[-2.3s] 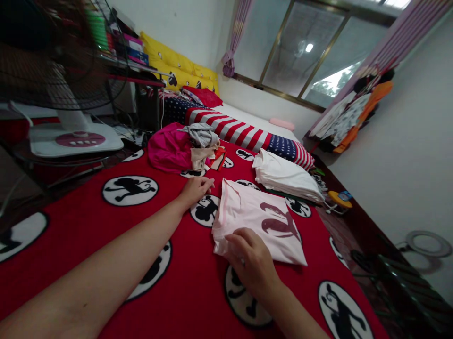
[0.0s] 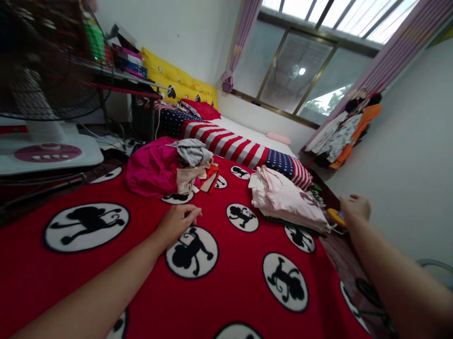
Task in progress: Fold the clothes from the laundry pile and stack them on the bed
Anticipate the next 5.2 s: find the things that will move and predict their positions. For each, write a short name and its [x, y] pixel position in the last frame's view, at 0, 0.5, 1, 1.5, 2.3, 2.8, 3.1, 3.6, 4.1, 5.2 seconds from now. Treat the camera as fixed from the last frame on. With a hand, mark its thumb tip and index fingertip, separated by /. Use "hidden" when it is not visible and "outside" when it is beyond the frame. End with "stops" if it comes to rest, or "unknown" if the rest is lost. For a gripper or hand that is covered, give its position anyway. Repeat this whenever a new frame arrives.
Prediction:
magenta T-shirt: [152, 168] [152, 168] [152, 168] [156, 160] [139, 131] [224, 276] [208, 272] [225, 315] [216, 301] [200, 270]
left hand: [201, 209]/[200, 218] [201, 211]/[200, 219] [200, 208]/[200, 216] [171, 173]/[155, 153] [123, 85]/[114, 79] [230, 266]/[232, 242] [155, 309]/[177, 254] outside [210, 265]/[206, 218] unknown
right hand: [338, 189]/[338, 190] [227, 240]/[230, 231] [212, 250]/[209, 247] [208, 255]/[203, 254] [218, 251]/[214, 246] [292, 242]/[275, 232] [266, 241]/[269, 232] [316, 252]/[329, 243] [235, 264]/[230, 251] [320, 259]/[324, 256]

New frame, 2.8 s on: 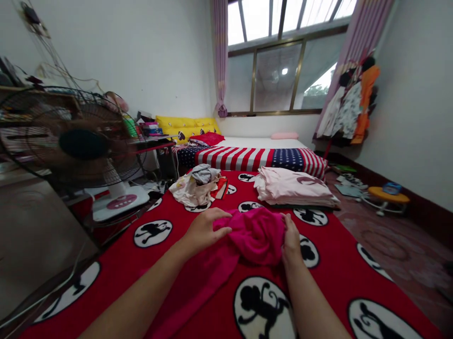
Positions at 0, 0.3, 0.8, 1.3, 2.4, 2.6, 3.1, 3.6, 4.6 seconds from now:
magenta T-shirt: [237, 245] [228, 246] [238, 262] [237, 265] [224, 248] [226, 269] [239, 268] [236, 252] [238, 224]
left hand: [234, 231]/[235, 219] [198, 267]/[205, 238] [201, 279]/[204, 276] [225, 237]/[220, 213] unknown
right hand: [287, 214]/[278, 213] [267, 219]/[273, 215] [306, 216]/[317, 207] [248, 240]/[243, 232] [314, 221]/[318, 218] [317, 226]/[323, 223] [310, 221]/[311, 212] [272, 220]/[271, 220] [328, 220]/[328, 218]

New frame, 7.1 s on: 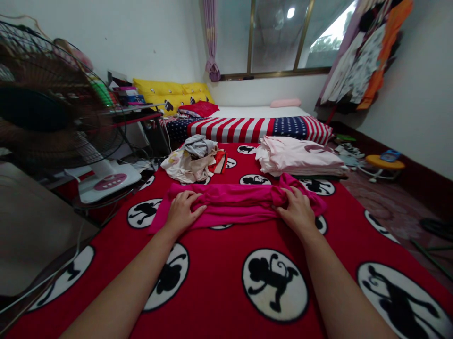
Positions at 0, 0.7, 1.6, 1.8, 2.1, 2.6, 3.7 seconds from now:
magenta T-shirt: [235, 203] [235, 204] [235, 203] [236, 203] [236, 204] [235, 202] [233, 262]
left hand: [205, 206]/[202, 195] [204, 205]/[203, 196] [204, 206]/[203, 196] [205, 206]/[204, 196] [206, 207]/[204, 196] [207, 216]/[204, 198] [172, 161]/[171, 166]
right hand: [275, 204]/[281, 189] [275, 203]/[281, 189] [276, 204]/[281, 189] [276, 204]/[281, 189] [276, 204]/[281, 189] [282, 201]/[293, 194] [360, 196]/[359, 205]

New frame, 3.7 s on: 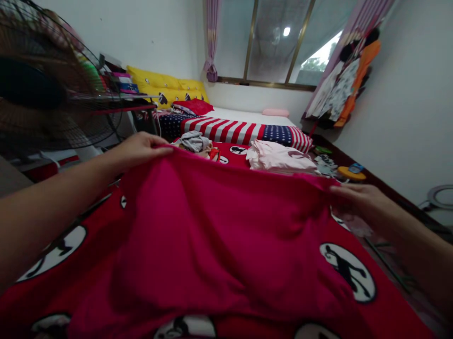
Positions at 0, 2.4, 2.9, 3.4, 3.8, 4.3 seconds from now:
magenta T-shirt: [223, 240] [218, 196] [213, 228] [212, 242] [212, 242] [216, 232]
left hand: [176, 150]/[172, 155] [153, 187]/[153, 184] [130, 242]/[131, 232] [153, 242]/[162, 240] [241, 213]/[243, 198] [237, 200]/[234, 187]
right hand: [322, 188]/[322, 196] [291, 212]/[286, 213] [335, 287]/[326, 271] [322, 305]/[326, 301] [302, 249]/[295, 242] [271, 211]/[269, 214]

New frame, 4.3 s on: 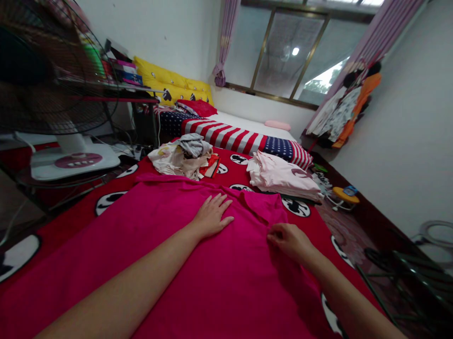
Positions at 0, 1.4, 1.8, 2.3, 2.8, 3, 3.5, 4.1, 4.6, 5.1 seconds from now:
magenta T-shirt: [205, 259] [185, 245] [183, 246] [191, 255] [188, 256] [186, 255] [185, 254] [183, 254] [194, 253] [196, 251]
left hand: [233, 218]/[232, 201] [235, 218]/[231, 201] [235, 218]/[232, 200] [232, 221]/[231, 201] [154, 186]/[161, 175] [154, 172]/[157, 169] unknown
right hand: [270, 236]/[268, 238] [219, 182]/[220, 183] [220, 178]/[222, 175] [237, 199]/[235, 196] [237, 200]/[235, 197] [237, 200]/[235, 198] [237, 200]/[234, 198] [237, 200]/[234, 198] [242, 198]/[242, 191] [258, 197]/[263, 194]

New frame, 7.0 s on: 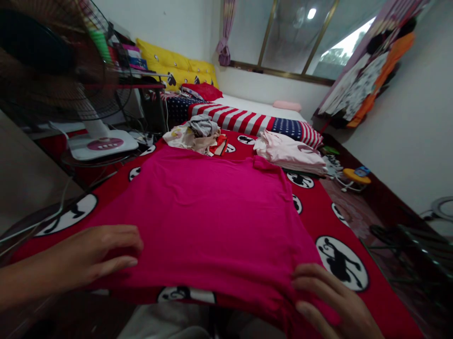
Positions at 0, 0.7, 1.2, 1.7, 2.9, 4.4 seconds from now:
magenta T-shirt: [212, 224] [212, 222] [210, 217] [208, 224] [204, 240] [212, 235]
left hand: [135, 257]/[141, 261] [182, 163]/[187, 153] [176, 153]/[177, 153] unknown
right hand: [299, 302]/[292, 285] [270, 178]/[269, 173] [269, 163]/[269, 162] [279, 162]/[279, 161] [291, 203]/[284, 205] [294, 186]/[296, 191]

